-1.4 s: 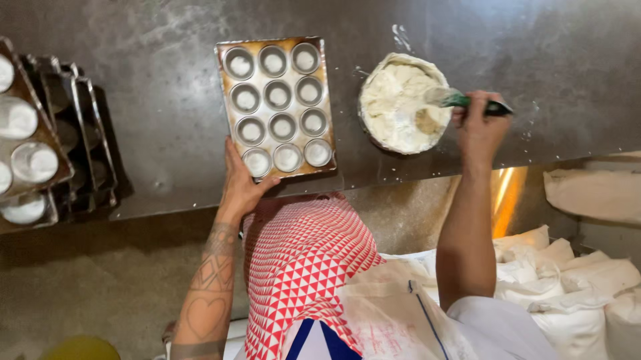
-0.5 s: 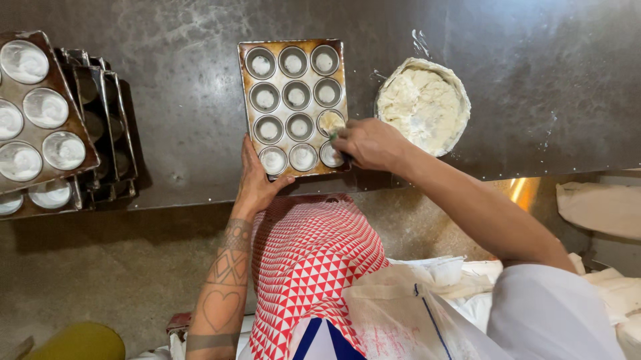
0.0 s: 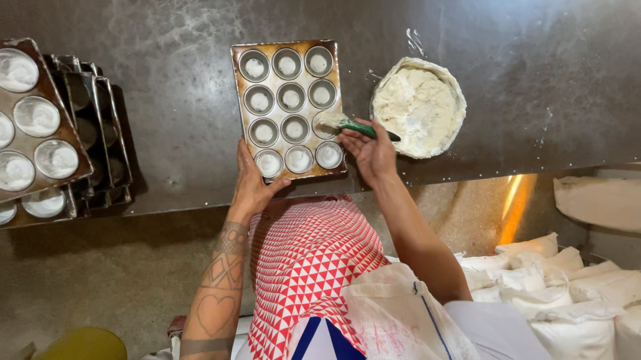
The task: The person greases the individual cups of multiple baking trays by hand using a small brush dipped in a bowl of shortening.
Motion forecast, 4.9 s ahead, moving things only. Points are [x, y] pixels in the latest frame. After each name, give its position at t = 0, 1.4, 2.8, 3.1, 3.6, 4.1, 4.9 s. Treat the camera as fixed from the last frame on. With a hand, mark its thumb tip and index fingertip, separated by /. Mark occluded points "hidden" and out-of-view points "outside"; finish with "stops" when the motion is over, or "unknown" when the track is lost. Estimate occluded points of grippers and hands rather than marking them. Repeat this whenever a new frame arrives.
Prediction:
green-handled pastry brush: [353, 126] [294, 137] [361, 129] [271, 147] [283, 120] [469, 98] [347, 112]
right hand: [376, 121]/[356, 124] [296, 152]/[297, 139] [377, 133]/[371, 121] [293, 163]/[274, 155] [287, 106]/[280, 119] [482, 88]/[470, 95] [375, 133]/[348, 120]

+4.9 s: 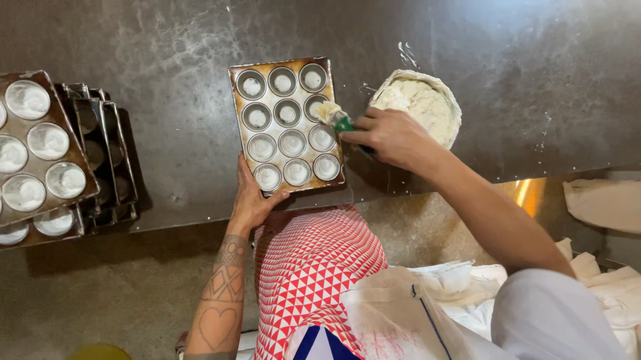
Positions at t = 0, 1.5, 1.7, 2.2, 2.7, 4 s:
green-handled pastry brush: [344, 125] [449, 110] [361, 128] [284, 121] [332, 113] [262, 133]
right hand: [372, 144]/[345, 133] [449, 104]/[449, 111] [370, 142]/[364, 129] [291, 129]/[288, 122] [361, 113]/[338, 108] [277, 145]/[267, 143]

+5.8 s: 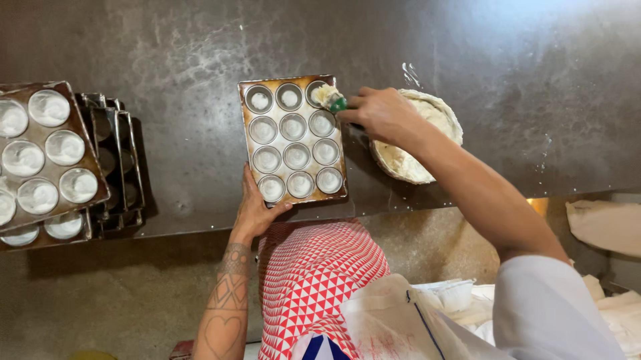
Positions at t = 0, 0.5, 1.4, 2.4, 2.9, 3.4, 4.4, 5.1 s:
green-handled pastry brush: [338, 102] [338, 76] [446, 126] [301, 74] [419, 104] [453, 126] [257, 90] [347, 172]
right hand: [359, 126]/[343, 116] [344, 55]/[339, 70] [444, 117]/[444, 122] [292, 60]/[300, 72] [435, 100]/[421, 96] [456, 118]/[459, 121] [252, 93]/[257, 89] [376, 168]/[352, 165]

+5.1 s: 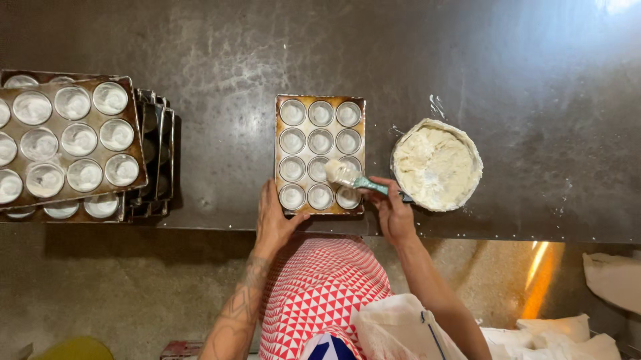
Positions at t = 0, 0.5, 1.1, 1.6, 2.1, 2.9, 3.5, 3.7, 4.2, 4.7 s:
green-handled pastry brush: [367, 184] [362, 191] [412, 173] [384, 181] [384, 185] [436, 155] [447, 177] [386, 199] [360, 177] [439, 187]
twelve-cup metal muffin tray: [320, 155] [315, 158] [79, 165] [56, 165] [162, 138] stops
left hand: [309, 216]/[272, 177] [277, 202]/[271, 192] [80, 240]/[70, 229] [37, 223]/[37, 214] [171, 206]/[185, 189] [293, 212]/[243, 179] [304, 204]/[266, 162] [309, 204]/[271, 161] [314, 203]/[274, 161] [314, 203]/[276, 161]
right hand: [395, 183]/[372, 179] [391, 192]/[369, 186] [459, 184]/[428, 177] [422, 186]/[396, 176] [420, 194]/[396, 181] [441, 150]/[437, 151] [450, 183]/[449, 174] [394, 220]/[387, 205] [349, 180]/[351, 179] [457, 188]/[442, 181]

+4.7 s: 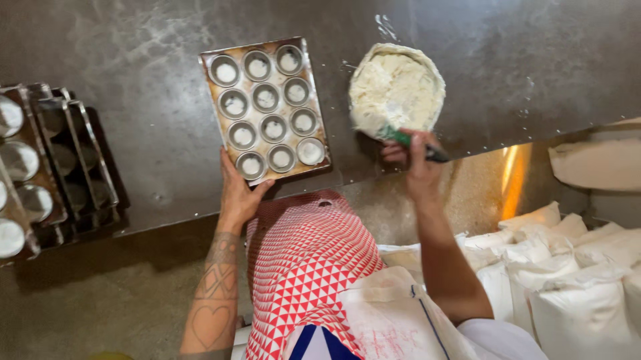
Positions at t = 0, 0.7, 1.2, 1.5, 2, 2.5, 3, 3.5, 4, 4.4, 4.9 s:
green-handled pastry brush: [399, 137] [422, 113] [301, 174] [281, 165] [341, 157] [424, 94] [316, 158] [249, 170] [317, 151] [435, 97] [355, 138]
right hand: [417, 135]/[402, 130] [426, 105]/[423, 114] [331, 190]/[307, 185] [277, 171]/[277, 166] [363, 161]/[345, 151] [432, 85]/[423, 90] [329, 176]/[319, 163] [239, 173]/[247, 167] [338, 145]/[322, 144] [442, 82]/[435, 90] [368, 145]/[363, 133]

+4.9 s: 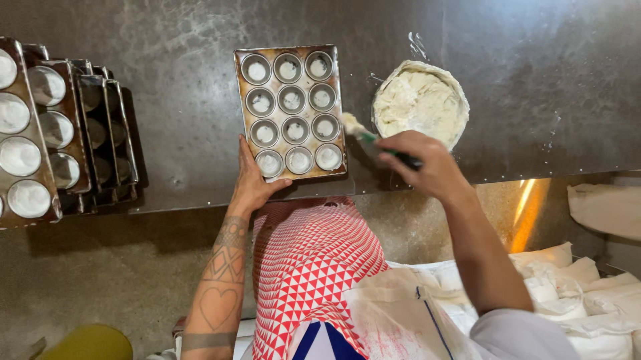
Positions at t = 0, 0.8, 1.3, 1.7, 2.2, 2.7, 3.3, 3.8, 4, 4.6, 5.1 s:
green-handled pastry brush: [377, 142] [352, 123] [463, 117] [423, 126] [300, 140] [320, 127] [452, 117] [345, 143] [281, 148] [287, 122] [465, 134]
right hand: [389, 150]/[385, 138] [365, 111]/[350, 116] [476, 104]/[464, 111] [435, 121]/[430, 120] [311, 156]/[305, 151] [331, 110]/[316, 119] [463, 104]/[453, 110] [353, 156]/[347, 141] [309, 169]/[284, 158] [296, 105]/[284, 113] [478, 129]/[467, 133]

